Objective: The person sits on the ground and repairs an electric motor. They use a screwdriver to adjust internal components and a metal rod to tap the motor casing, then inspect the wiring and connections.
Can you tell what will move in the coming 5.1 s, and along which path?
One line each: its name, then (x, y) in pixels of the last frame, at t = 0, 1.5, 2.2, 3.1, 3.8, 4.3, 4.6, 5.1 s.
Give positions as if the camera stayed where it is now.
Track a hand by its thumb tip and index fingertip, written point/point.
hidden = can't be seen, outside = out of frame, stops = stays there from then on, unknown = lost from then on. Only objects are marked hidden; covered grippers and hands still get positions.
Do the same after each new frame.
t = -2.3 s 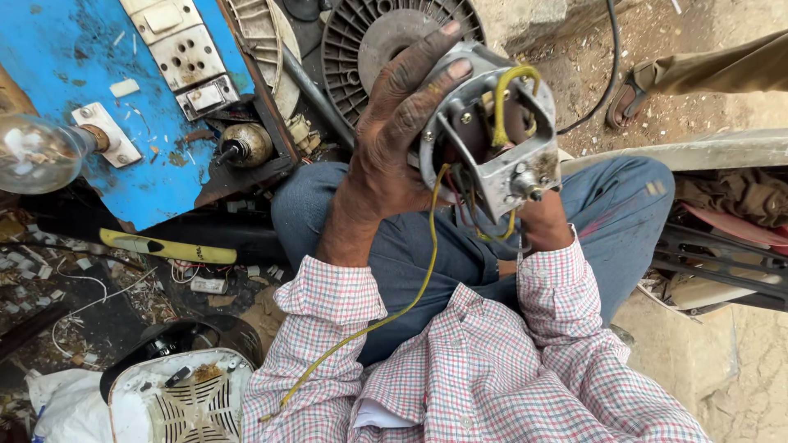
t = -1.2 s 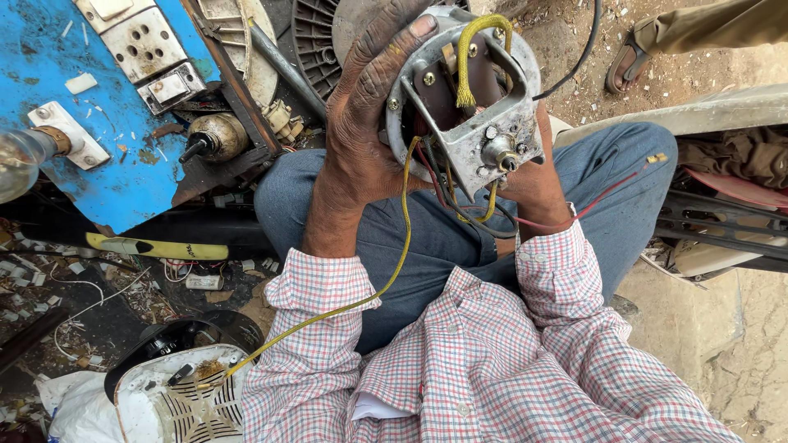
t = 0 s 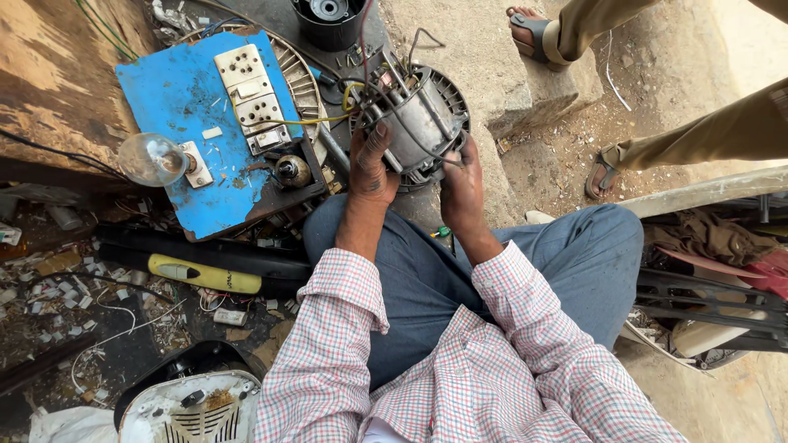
metal electric motor with wires: (412, 121) (411, 124) (494, 171) (553, 167) (560, 172) (561, 188) (520, 204) (531, 182)
grey metal rod: (334, 148) (334, 148) (334, 148) (334, 148) (405, 217) (508, 266) (524, 201) (500, 211)
left hand: (384, 131)/(384, 98) (372, 119)/(404, 105) (454, 159)/(456, 142) (366, 208)/(354, 203) (415, 207)/(408, 214) (475, 321)/(473, 321) (474, 241)/(473, 203) (467, 268)/(450, 227)
right hand: (445, 163)/(446, 125) (505, 154)/(483, 144) (550, 166)/(491, 143) (617, 169)/(552, 131) (638, 180)/(563, 139) (625, 177)/(540, 155) (574, 166)/(511, 148) (584, 170)/(517, 146)

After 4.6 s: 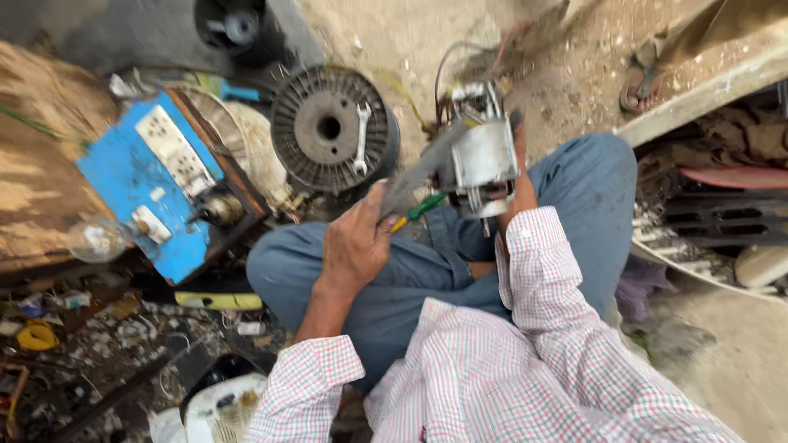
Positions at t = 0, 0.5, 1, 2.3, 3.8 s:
metal electric motor with wires: (480, 158) (471, 135) (466, 132) (467, 126) (465, 160)
grey metal rod: (416, 176) (383, 197) (431, 202) (420, 256) hidden
left hand: (396, 223)/(384, 186) (381, 254)/(355, 219) (409, 238)/(393, 204) (401, 255)/(376, 223) (400, 215)/(413, 178)
right hand: (524, 101)/(457, 99) (523, 106)/(449, 101) (522, 100)/(452, 93) (514, 96)/(467, 96) (538, 177)/(459, 105)

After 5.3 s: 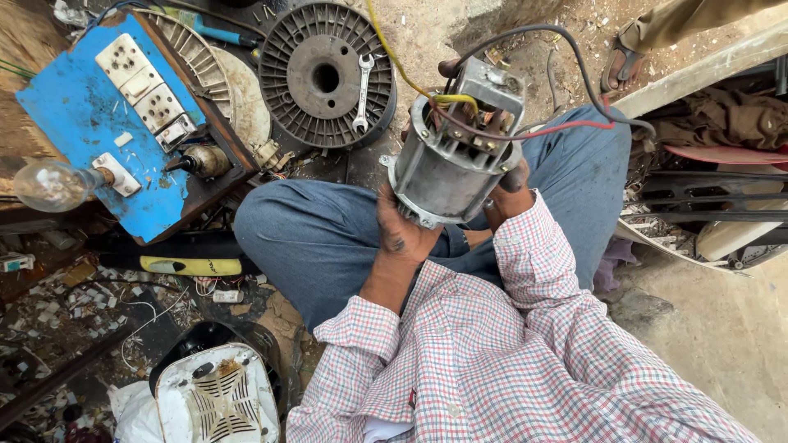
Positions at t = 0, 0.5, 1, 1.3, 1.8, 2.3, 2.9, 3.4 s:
metal electric motor with wires: (453, 154) (446, 155) (420, 151) (432, 144) (382, 69) (320, 45) (333, 80) (328, 53)
green-handled screwdriver: (419, 170) (419, 170) (419, 170) (419, 170) (419, 170) (419, 170) (422, 171) (429, 80)
left hand: (394, 179)/(426, 157) (371, 180)/(416, 157) (360, 180)/(393, 153) (362, 168)/(401, 147) (396, 145)/(320, 45) (340, 85)/(277, 33) (305, 92)/(278, 66) (258, 79)/(220, 53)
right hand: (521, 175)/(462, 81) (498, 140)/(458, 99) (466, 193)/(451, 96) (467, 192)/(459, 77) (366, 128)/outside (323, 116)/outside (443, 169)/(434, 150) (469, 72)/(469, 49)

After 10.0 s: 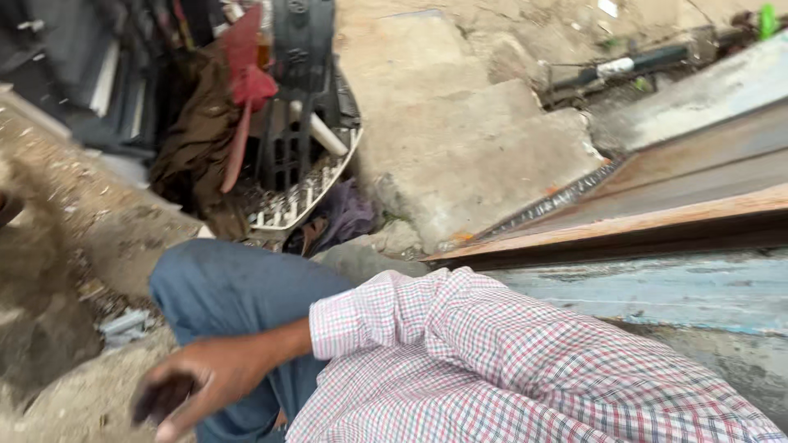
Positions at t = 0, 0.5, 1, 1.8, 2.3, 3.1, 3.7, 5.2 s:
left hand: (114, 356)/(87, 361) (183, 303)/(166, 304) (72, 423)/(50, 426) outside outside outside outside outside
right hand: (172, 429)/(144, 416) (190, 303)/(177, 307) (183, 310)/(174, 305) unknown

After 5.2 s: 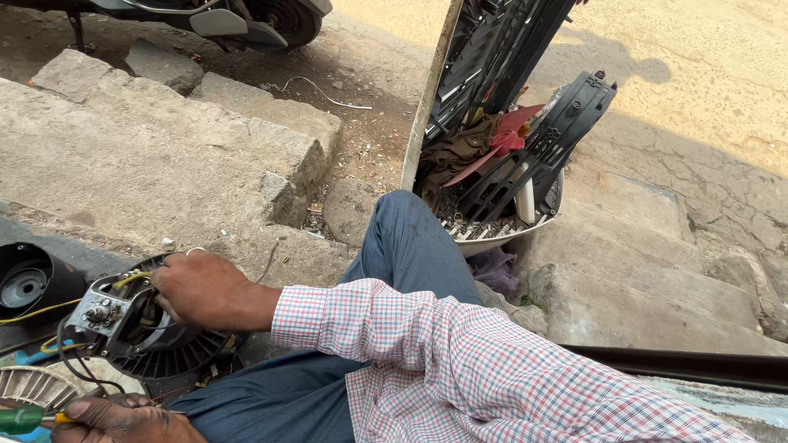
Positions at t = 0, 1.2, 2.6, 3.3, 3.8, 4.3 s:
metal electric motor with wires: (123, 314) (127, 321) (23, 428) (23, 428) hidden hidden
green-handled screwdriver: (25, 420) hidden (94, 338) (11, 343) outside outside
left hand: (82, 414)/(104, 400) (71, 401)/(99, 395) (109, 364)/(124, 347) (107, 354)/(110, 342) (113, 343)/(103, 340) (94, 352)/(69, 343)
right hand: (161, 305)/(174, 291) (143, 314)/(153, 300) (98, 354)/(93, 348) unknown

